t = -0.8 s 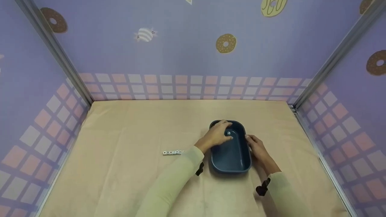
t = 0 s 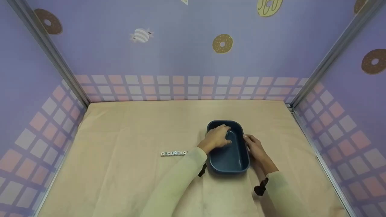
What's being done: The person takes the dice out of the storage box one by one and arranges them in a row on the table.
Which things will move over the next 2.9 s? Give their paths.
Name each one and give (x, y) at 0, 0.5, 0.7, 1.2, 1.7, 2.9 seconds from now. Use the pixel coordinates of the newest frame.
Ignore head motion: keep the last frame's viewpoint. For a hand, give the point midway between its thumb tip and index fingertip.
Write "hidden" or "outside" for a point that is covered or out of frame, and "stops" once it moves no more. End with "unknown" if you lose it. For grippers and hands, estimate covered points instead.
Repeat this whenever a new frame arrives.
small white die: (228, 133) (228, 133) (229, 133) (229, 141) (185, 141) (159, 154)
left hand: (229, 132) (225, 138) (224, 140) (228, 139) (184, 140) (159, 152)

